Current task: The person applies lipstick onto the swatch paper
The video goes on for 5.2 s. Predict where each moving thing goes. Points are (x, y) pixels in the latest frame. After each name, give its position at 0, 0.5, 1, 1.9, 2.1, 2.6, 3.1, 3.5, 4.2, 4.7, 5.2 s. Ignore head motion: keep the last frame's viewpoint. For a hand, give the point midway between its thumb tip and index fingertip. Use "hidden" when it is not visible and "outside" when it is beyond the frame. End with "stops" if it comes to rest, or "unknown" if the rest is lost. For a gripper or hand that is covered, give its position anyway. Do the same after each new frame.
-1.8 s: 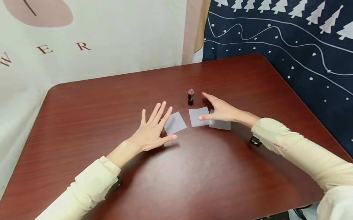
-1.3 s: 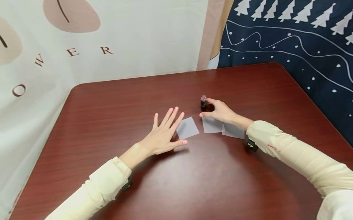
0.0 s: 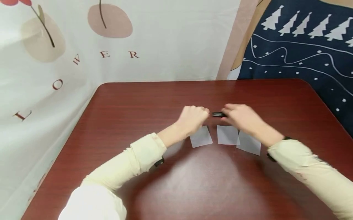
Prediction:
black lipstick tube: (228, 115) (249, 106) (243, 110) (242, 113) (241, 109) (225, 110) (222, 114) (218, 114) stops
clear pinkish lipstick cap: (206, 114) (191, 105) (203, 112) (202, 115) stops

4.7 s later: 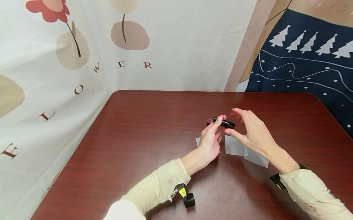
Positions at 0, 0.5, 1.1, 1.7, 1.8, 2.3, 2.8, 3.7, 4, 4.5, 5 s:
black lipstick tube: (225, 123) (225, 124) (225, 124) (224, 123) (223, 121) (224, 123) (222, 123) (220, 132) (220, 132) (216, 132) (214, 132)
left hand: (219, 117) (219, 116) (218, 116) (218, 116) (217, 115) (217, 116) (216, 117) (199, 145) stops
right hand: (223, 122) (222, 126) (222, 124) (223, 123) (224, 122) (222, 126) (219, 127) (217, 134) (216, 134) (211, 134) (209, 134)

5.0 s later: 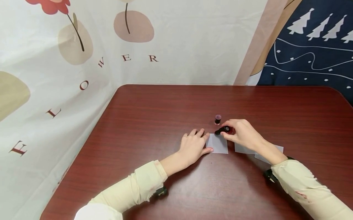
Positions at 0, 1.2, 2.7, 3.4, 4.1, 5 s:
black lipstick tube: (223, 130) (223, 132) (223, 137) (225, 139) (225, 142) (226, 145)
right hand: (217, 131) (217, 133) (217, 138) (217, 140) (218, 144) (219, 147)

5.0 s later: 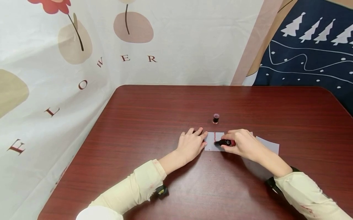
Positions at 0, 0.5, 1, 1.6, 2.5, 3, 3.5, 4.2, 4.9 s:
black lipstick tube: (224, 142) (224, 144) (225, 145) (224, 149) (225, 151) (225, 151) (225, 152) (256, 125) (257, 131)
left hand: (203, 139) (203, 138) (203, 139) (203, 141) (203, 141) (203, 141) (203, 141) (206, 136) (230, 146)
right hand: (217, 144) (217, 146) (217, 148) (217, 151) (217, 153) (218, 154) (218, 155) (253, 126) (251, 131)

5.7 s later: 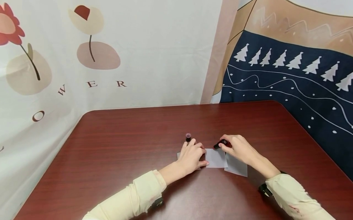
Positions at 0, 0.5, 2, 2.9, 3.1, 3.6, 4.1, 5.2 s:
black lipstick tube: (222, 144) (221, 144) (222, 148) (222, 150) (222, 151) (222, 153) (222, 154) (222, 156)
right hand: (215, 144) (214, 146) (215, 150) (215, 152) (216, 152) (216, 154) (216, 156) (216, 158)

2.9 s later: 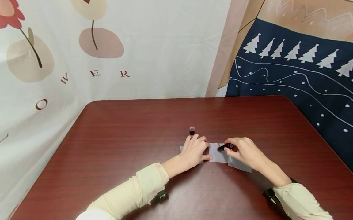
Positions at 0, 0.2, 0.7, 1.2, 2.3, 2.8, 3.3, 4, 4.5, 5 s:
black lipstick tube: (227, 146) (227, 146) (227, 149) (227, 150) (227, 152) (228, 153) stops
right hand: (220, 147) (220, 148) (221, 150) (220, 151) (221, 154) (221, 154) (222, 155) (223, 157) stops

